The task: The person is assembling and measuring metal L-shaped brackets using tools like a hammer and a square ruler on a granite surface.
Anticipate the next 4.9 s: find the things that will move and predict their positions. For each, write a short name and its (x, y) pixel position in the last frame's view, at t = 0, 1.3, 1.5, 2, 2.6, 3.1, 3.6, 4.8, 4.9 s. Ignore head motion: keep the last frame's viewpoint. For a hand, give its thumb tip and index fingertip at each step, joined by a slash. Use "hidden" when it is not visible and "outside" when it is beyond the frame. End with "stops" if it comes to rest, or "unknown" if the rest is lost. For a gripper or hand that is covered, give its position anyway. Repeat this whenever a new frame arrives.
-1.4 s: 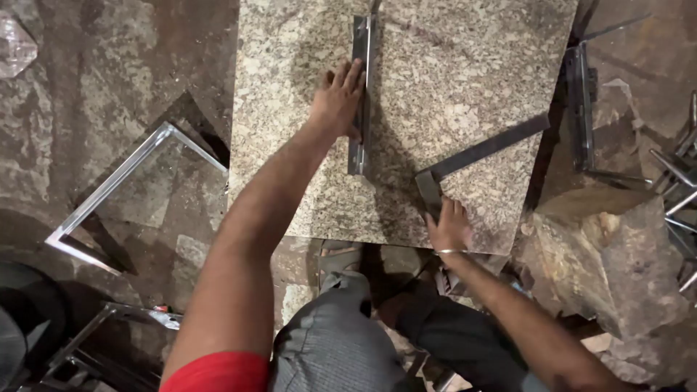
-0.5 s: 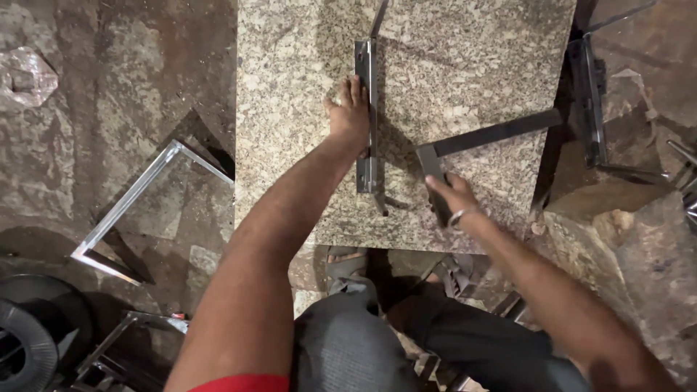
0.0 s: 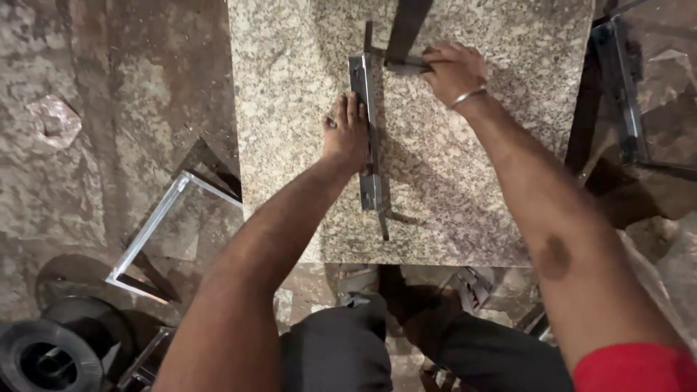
steel angle bracket with two end prongs: (366, 133) (371, 65) (377, 63) (378, 64) (378, 68) (374, 71) (356, 55) (406, 215) (489, 260)
dark L-shaped try square: (407, 27) (427, 61) (433, 122) (412, 134) (411, 137) (414, 135) (501, 107) outside outside
left hand: (364, 170)/(361, 103) (360, 94)/(359, 27) (366, 90)/(361, 53) (373, 77)/(363, 60) (387, 51)/(368, 55) (364, 100)/(358, 69) (372, 160)/(344, 130) (319, 222)/(308, 188) (321, 233)/(314, 198)
right hand: (415, 71)/(423, 70) (435, 74)/(433, 79) (442, 104)/(450, 102) (425, 135)/(425, 124) (425, 139)/(424, 128) (430, 144)/(423, 127) (438, 182)/(460, 170) (455, 238)/(445, 246) (546, 288)/(529, 293)

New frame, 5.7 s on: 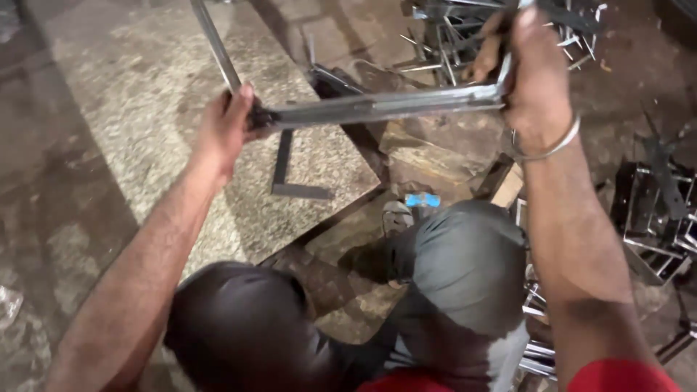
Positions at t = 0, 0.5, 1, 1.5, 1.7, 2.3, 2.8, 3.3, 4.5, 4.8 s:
steel angle bracket with two end prongs: (381, 107) (409, 116) (412, 110) (407, 125) (407, 124) (412, 135) (417, 128) (412, 133) (415, 116) (414, 117)
blue-headed hammer: (421, 204) (421, 204) (421, 204) (386, 193) (381, 202) (386, 207) (388, 200) (390, 207) (394, 212) (395, 213)
left hand: (241, 84)/(249, 90) (363, 81)/(354, 87) (374, 79)/(371, 77) (374, 66)/(368, 76) (370, 68)/(365, 83) (374, 73)/(367, 89) (368, 79)/(364, 97) (359, 117)/(365, 129) (395, 140)/(390, 151) (399, 147)/(394, 148)
right hand: (534, 17)/(499, 40) (482, 97)/(477, 98) (467, 123)/(477, 121) (385, 202)/(397, 193) (376, 216)/(385, 219) (384, 218)/(394, 214) (387, 212)/(398, 207) (388, 218)/(399, 214) (390, 222)/(401, 219) (391, 222)/(402, 220)

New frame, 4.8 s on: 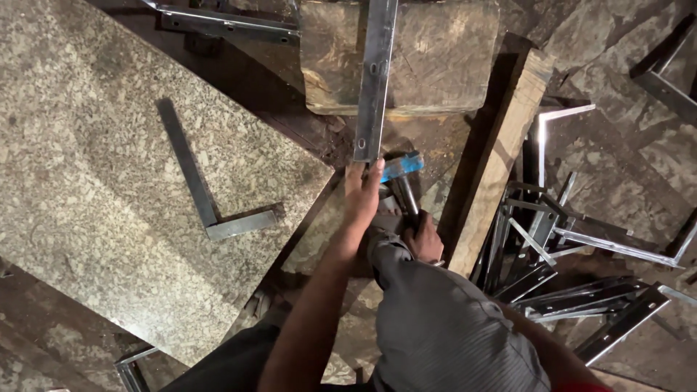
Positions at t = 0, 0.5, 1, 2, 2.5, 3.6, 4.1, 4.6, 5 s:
steel angle bracket with two end prongs: (377, 68) (374, 70) (375, 67) outside hidden hidden hidden hidden hidden
blue-headed hammer: (405, 186) (403, 187) (404, 185) (408, 165) hidden hidden hidden (374, 148) (374, 148)
left hand: (381, 164)/(371, 152) (378, 165)/(371, 154) (382, 165)/(376, 152) (376, 111)/(373, 112) unknown
right hand: (409, 228)/(420, 212) (407, 228)/(418, 215) (409, 227)/(419, 213) (411, 211)/(426, 191) unknown

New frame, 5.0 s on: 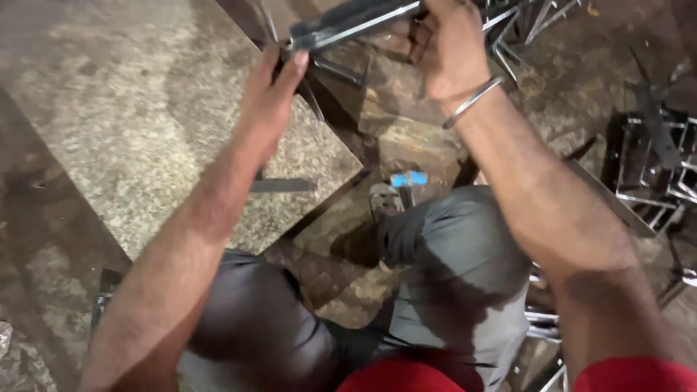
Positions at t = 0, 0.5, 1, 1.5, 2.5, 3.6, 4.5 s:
steel angle bracket with two end prongs: (381, 13) (451, 123) (447, 140) (454, 149) (450, 144) (452, 147) (461, 149)
blue-headed hammer: (408, 186) (408, 186) (408, 186) (433, 223) (434, 151) (437, 144) (445, 136)
left hand: (303, 56)/(293, 37) (388, 130)/(382, 133) (393, 157)/(386, 158) (400, 159)/(394, 179) (402, 160)/(397, 166) (404, 164)/(399, 179) (410, 161)/(405, 182)
right hand: outside (463, 121)/(457, 126) (436, 177)/(434, 182) (431, 262)/(439, 257) (442, 186)/(442, 196) (446, 177)/(445, 191) (453, 173)/(452, 185)

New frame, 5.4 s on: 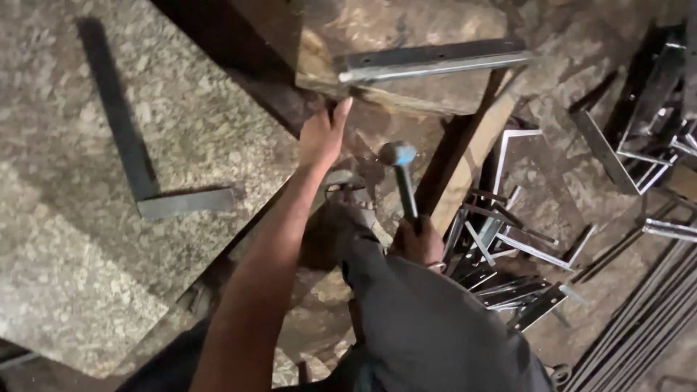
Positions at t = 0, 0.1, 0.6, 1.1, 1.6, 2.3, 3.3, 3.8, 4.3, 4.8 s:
steel angle bracket with two end prongs: (436, 62) (435, 68) (449, 102) (464, 84) (415, 78) (406, 76) (416, 87) (402, 74) (398, 90) (452, 70)
blue-headed hammer: (403, 174) (395, 177) (397, 187) (397, 187) (405, 180) (527, 130) (522, 100) outside (558, 128) (538, 140)
left hand: (347, 102)/(331, 106) (352, 113)/(337, 117) (357, 160)/(364, 148) (312, 88)/(315, 70) (324, 61)/(319, 90) (316, 57)/(310, 92) (333, 49)/(323, 70) (288, 29)/(289, 66) (305, 69)/(303, 93) (382, 38)/(379, 52)
right hand: (403, 220)/(413, 221) (399, 222)/(412, 217) (450, 97)/(434, 116) (441, 98)/(425, 81) (392, 213)/(413, 190) (492, 178)/(491, 173) (507, 146)/(506, 170) outside (533, 185)/(514, 182) (489, 180)/(489, 192)

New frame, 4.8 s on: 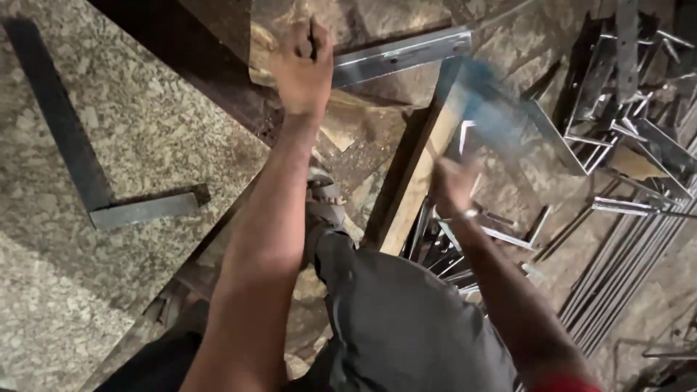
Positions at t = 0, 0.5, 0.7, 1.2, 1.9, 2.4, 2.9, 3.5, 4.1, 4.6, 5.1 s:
steel angle bracket with two end prongs: (390, 58) (394, 84) (406, 51) (418, 59) (399, 56) (403, 55) (406, 48) (406, 44) (393, 49) (386, 42) (384, 42)
blue-headed hammer: (477, 120) (638, 122) (556, 119) (408, 109) (397, 120) (628, 214) (446, 144) (398, 125) (527, 178) (539, 118) (419, 127)
left hand: (318, 29)/(317, 43) (325, 33)/(329, 55) (347, 37)/(339, 68) (371, 57)/(355, 88) (354, 42)/(332, 74) (350, 34)/(345, 59) (360, 47)/(344, 72) (383, 74)/(378, 102) (364, 50)/(362, 86) (354, 59)/(350, 91) (362, 83)/(358, 99)
right hand: (439, 162)/(440, 174) (537, 196)/(505, 175) (484, 191)/(455, 172) (410, 156)/(411, 169) (404, 169)/(398, 175) (577, 203)/(558, 162) (435, 195)/(425, 200) (400, 171)/(400, 177) (451, 199)/(445, 179) (472, 185)/(449, 180) (416, 180)/(410, 196)

